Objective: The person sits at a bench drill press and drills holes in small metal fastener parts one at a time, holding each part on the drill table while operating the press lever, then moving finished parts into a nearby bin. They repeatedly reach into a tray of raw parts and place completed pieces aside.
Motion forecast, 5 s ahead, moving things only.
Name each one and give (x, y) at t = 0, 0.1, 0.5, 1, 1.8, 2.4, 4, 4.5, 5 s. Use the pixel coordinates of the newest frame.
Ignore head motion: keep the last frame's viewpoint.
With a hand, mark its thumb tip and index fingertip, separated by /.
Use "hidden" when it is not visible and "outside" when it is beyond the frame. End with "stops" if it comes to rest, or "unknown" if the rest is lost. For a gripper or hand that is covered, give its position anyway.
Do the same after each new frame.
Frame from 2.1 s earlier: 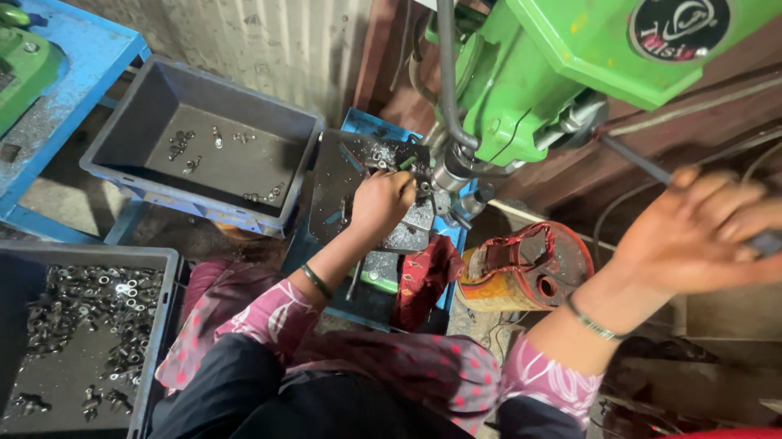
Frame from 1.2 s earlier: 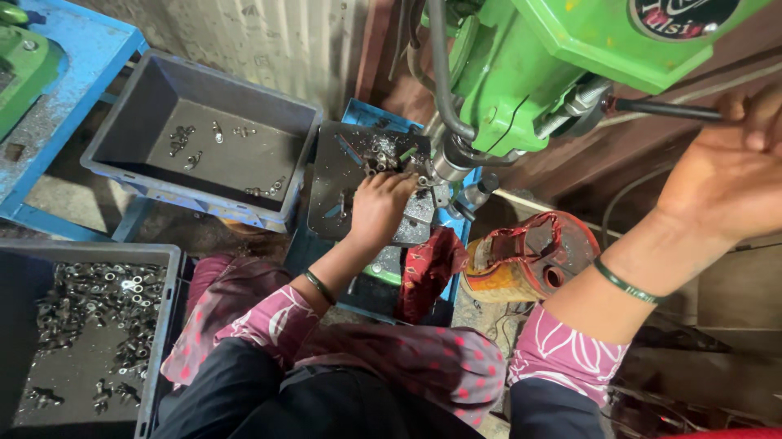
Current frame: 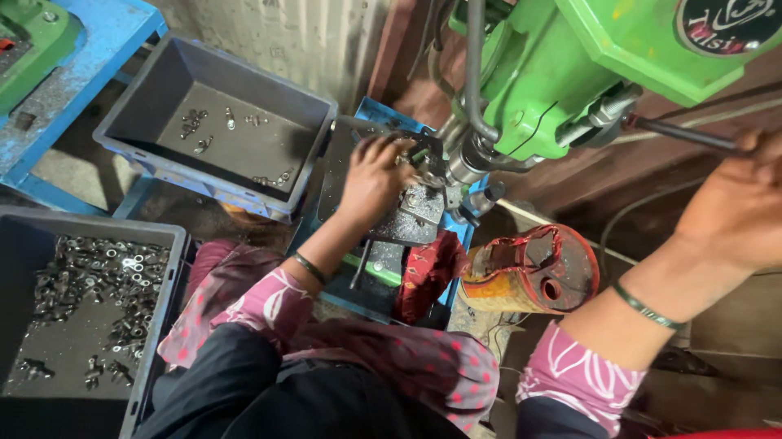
small metal eye bolt: hidden hidden hidden (377, 174) (426, 186) (426, 186) (420, 180) (416, 185) (426, 184)
left hand: (404, 177)/(407, 168) (368, 158)/(365, 140) (373, 172)/(384, 157) (379, 179)/(376, 168) (428, 188)/(420, 181) (428, 190)/(417, 183) (404, 169)/(397, 175) (405, 184)/(406, 173) (422, 191)/(418, 181)
right hand: outside/(775, 200) outside outside/(777, 180) outside/(775, 190) outside/(769, 200) outside/(775, 202) unknown

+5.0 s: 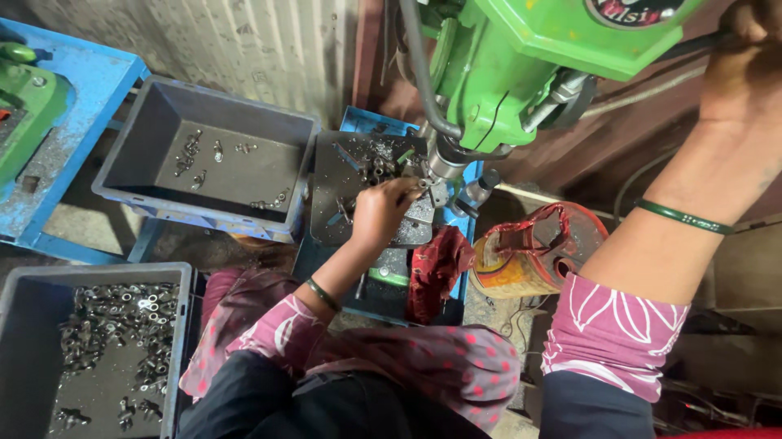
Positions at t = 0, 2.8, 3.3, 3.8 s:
black drill press feed lever: hidden hidden (691, 96) (633, 182)
small metal eye bolt: hidden (393, 183) (415, 188) (416, 187)
left hand: (415, 192)/(410, 183) (401, 191)/(390, 175) (415, 203)/(414, 181) (411, 209)/(413, 169)

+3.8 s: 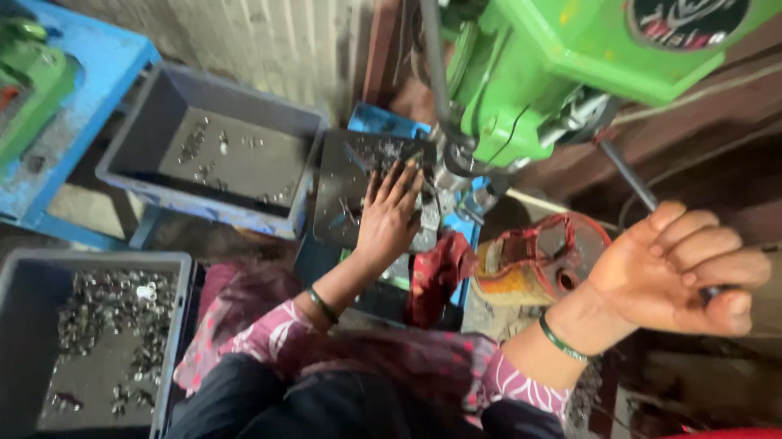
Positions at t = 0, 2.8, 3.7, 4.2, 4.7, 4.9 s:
black drill press feed lever: (648, 201) (672, 184) (719, 135) (715, 115) stops
small metal eye bolt: (423, 190) (423, 189) (426, 188) (247, 146) stops
left hand: (416, 211)/(420, 172) (414, 195)/(422, 181) (421, 190)/(423, 182) (382, 179)/(376, 160) (379, 170)/(388, 166) (387, 180)/(384, 165)
right hand: (753, 295)/(703, 280) outside/(738, 250) outside outside outside outside

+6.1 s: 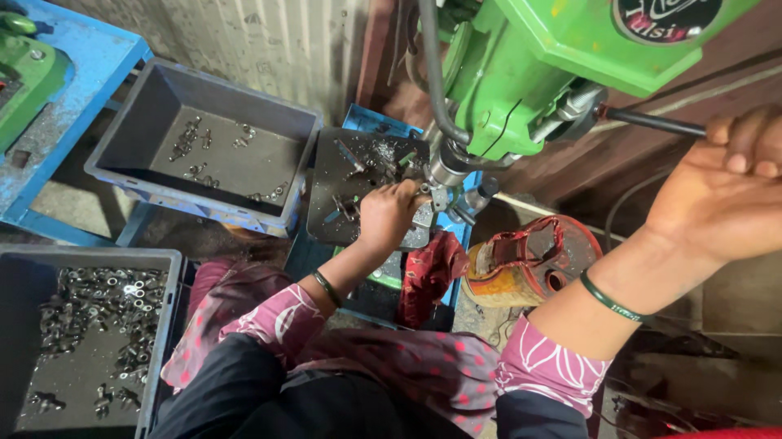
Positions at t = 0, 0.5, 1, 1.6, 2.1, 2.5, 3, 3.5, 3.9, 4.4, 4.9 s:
black drill press feed lever: (692, 130) (681, 147) (695, 123) (666, 167) (634, 200) (697, 80) (632, 193) (693, 103) (697, 84) (695, 99) (627, 197)
small metal eye bolt: (419, 190) (416, 188) (417, 185) (414, 185) (416, 184) (415, 183) (415, 185) (417, 180) (405, 181) (415, 185) (409, 181)
left hand: (427, 198)/(412, 191) (425, 198)/(413, 183) (424, 197)/(415, 180) (419, 195)/(417, 180) (422, 194)/(415, 179) (410, 180)/(407, 177) (413, 177)/(398, 185) (412, 176)/(402, 186) (401, 186)/(398, 178) (413, 196)/(411, 186) (406, 184)/(403, 167)
right hand: outside/(751, 186) outside/(743, 212) outside outside/(725, 231) (723, 282)/(674, 265) outside (731, 277)/(673, 261) outside outside outside (727, 281)/(670, 257)

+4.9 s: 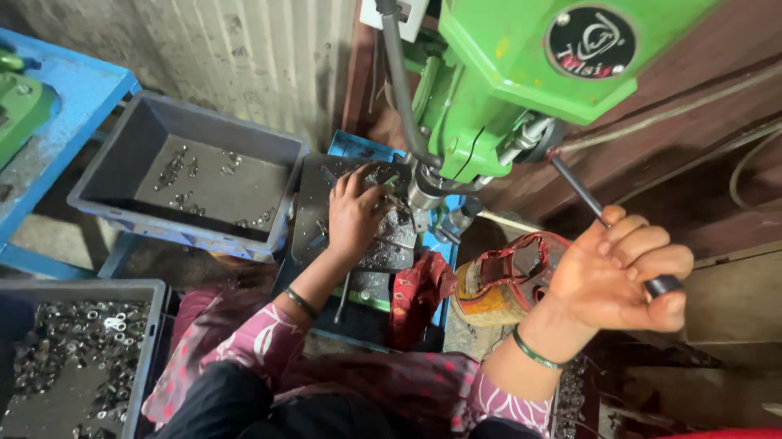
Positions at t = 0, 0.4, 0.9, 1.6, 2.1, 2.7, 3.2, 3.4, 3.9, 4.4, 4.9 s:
black drill press feed lever: (599, 212) (598, 214) (653, 110) (606, 213) (667, 124) (665, 129) (657, 130) (656, 131) (654, 134) (640, 170) (605, 214)
small metal eye bolt: (393, 202) (396, 200) (401, 202) (400, 201) (312, 162) hidden hidden hidden hidden hidden hidden
small metal eye bolt: hidden hidden hidden hidden (342, 228) (331, 224) (311, 203) (371, 201) (393, 209) (400, 207) (400, 207)
left hand: (391, 206)/(387, 190) (365, 204)/(361, 185) (401, 215)/(398, 195) (391, 207)/(390, 189) (326, 181)/(315, 163) (327, 235)/(339, 214) (328, 208)/(322, 189) (372, 213)/(372, 189) (390, 216)/(388, 203) (388, 224)/(398, 201) (388, 235)/(397, 199)
right hand: (697, 290)/(643, 269) (683, 294)/(638, 275) outside/(746, 130) (692, 288)/(642, 269) outside/(736, 155) (753, 141)/(727, 162) (750, 150)/(721, 173) (756, 154)/(721, 175) (771, 158)/(725, 170) (758, 231)/(699, 221) (684, 297)/(638, 276)

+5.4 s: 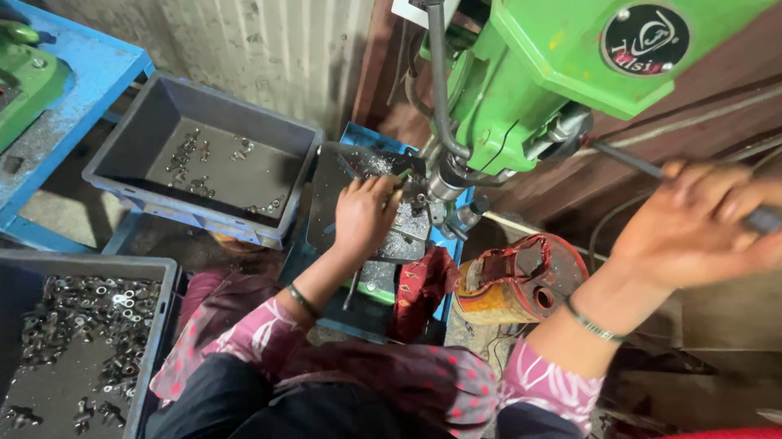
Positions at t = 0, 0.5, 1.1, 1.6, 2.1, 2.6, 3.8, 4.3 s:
black drill press feed lever: (660, 173) (666, 143) (664, 146) (620, 210) (612, 214) (666, 153) (660, 161) (660, 161)
small metal eye bolt: (413, 198) (402, 199) (404, 201) (411, 202) (405, 195) (359, 174) hidden hidden
small metal eye bolt: hidden hidden hidden hidden hidden hidden (396, 197) (411, 202)
left hand: (397, 195)/(393, 188) (399, 205)/(397, 193) (402, 205)/(399, 195) (403, 216)/(410, 192) (390, 211)/(392, 183) (369, 186)/(369, 180) (393, 210)/(391, 192) (399, 213)/(409, 197)
right hand: outside/(716, 218) outside/(729, 177) outside/(726, 180) (712, 284)/(659, 268) (681, 293)/(644, 275) outside/(729, 198) (777, 216)/(713, 209) (777, 217)/(713, 211)

